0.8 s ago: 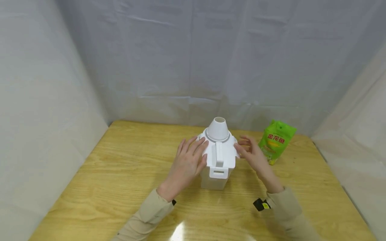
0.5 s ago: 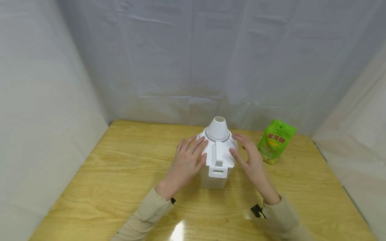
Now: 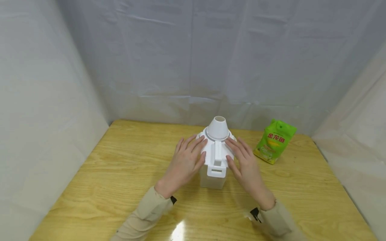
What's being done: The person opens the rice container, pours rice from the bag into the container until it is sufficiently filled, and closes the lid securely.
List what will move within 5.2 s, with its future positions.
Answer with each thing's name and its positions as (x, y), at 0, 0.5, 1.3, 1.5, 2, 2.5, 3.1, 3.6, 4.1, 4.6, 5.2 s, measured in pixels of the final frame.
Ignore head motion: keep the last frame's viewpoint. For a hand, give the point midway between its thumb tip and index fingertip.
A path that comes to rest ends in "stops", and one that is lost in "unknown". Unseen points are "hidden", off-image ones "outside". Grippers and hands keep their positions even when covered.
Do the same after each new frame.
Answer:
white container lid with measuring cup: (217, 143) (217, 143) (217, 143) (216, 141) (202, 132) (178, 131) (165, 142) (160, 144) (160, 149) stops
left hand: (200, 145) (211, 148) (210, 147) (208, 146) (190, 137) (169, 137) (156, 145) (151, 147) (152, 154) (156, 147) (189, 141)

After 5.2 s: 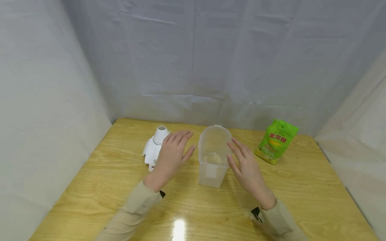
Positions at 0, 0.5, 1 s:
left hand: (189, 140) (201, 147) (202, 148)

